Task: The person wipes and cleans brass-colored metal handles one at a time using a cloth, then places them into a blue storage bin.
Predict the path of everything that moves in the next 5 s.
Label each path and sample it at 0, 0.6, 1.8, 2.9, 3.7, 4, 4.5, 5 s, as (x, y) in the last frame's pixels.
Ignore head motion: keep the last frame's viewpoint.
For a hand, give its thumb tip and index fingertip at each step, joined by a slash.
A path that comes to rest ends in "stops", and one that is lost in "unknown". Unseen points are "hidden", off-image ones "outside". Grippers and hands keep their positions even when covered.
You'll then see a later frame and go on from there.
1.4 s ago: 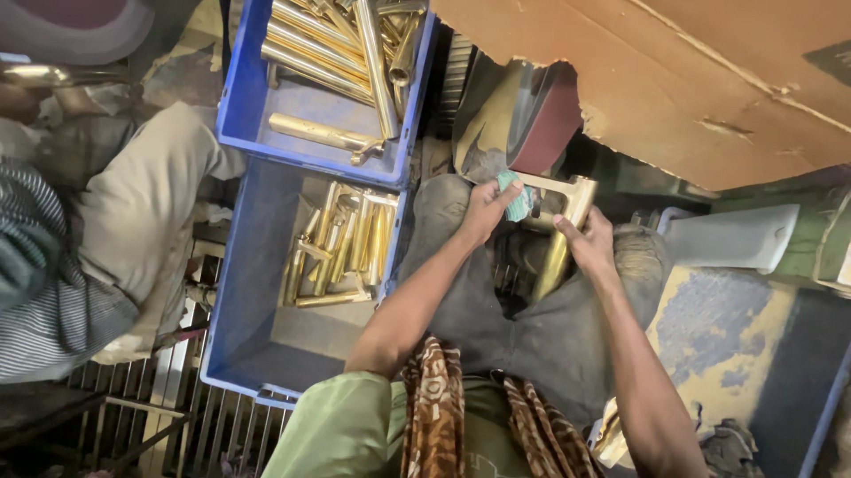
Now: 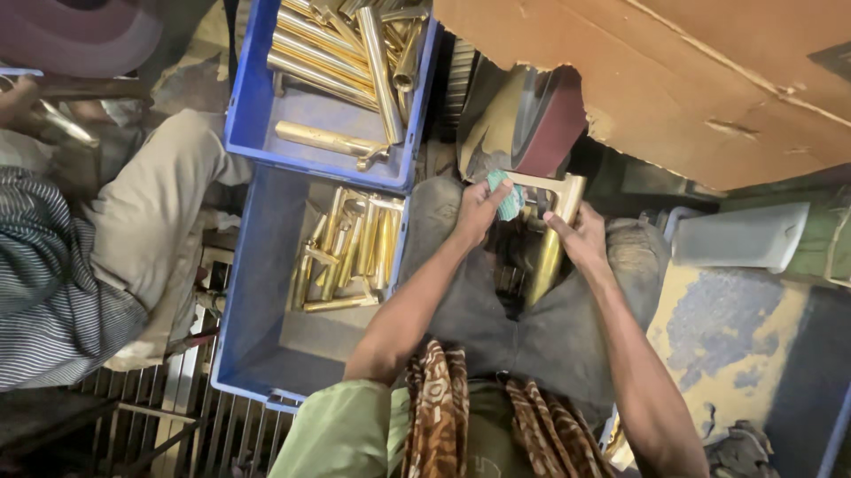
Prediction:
brass tubular handle with flat arm: (560, 226) (551, 231) (544, 232) (555, 306) (588, 283) (586, 286) (604, 242) (599, 223)
small teal cloth: (504, 195) (499, 198) (493, 199) (539, 266) (500, 241) (517, 252) (527, 234) (529, 228)
left hand: (508, 184)/(516, 187) (504, 184)/(510, 188) (496, 185)/(503, 190) (558, 260)/(566, 257) (508, 240)/(509, 224) (519, 270)/(522, 232) (549, 255)/(542, 214) (545, 236)/(541, 210)
right hand: (548, 216)/(557, 202) (542, 217)/(549, 206) (534, 219)/(540, 207) (529, 311)/(572, 305) (572, 300)/(603, 271) (571, 303)/(592, 271) (600, 258)/(604, 224) (593, 237)/(599, 204)

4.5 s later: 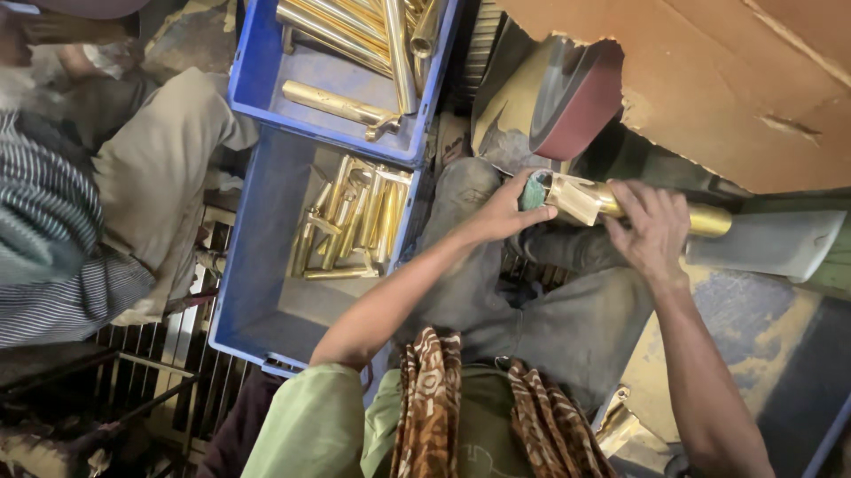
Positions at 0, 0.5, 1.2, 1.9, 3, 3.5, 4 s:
brass tubular handle with flat arm: (612, 202) (608, 184) (597, 184) (597, 189) (597, 192) (598, 255) (740, 293)
small teal cloth: (535, 193) (537, 187) (530, 179) (529, 186) (531, 189) (531, 228) (532, 231)
left hand: (555, 214)/(550, 174) (553, 194)/(550, 171) (547, 181)/(547, 176) (543, 183)/(546, 179) (543, 183)/(552, 182) (543, 228)/(550, 223) (542, 227)/(548, 223)
right hand: (607, 219)/(613, 182) (600, 199)/(609, 165) (581, 199)/(596, 164) (580, 206)/(591, 169) (589, 190)/(598, 206) (595, 270)/(589, 260) (684, 264)/(709, 272)

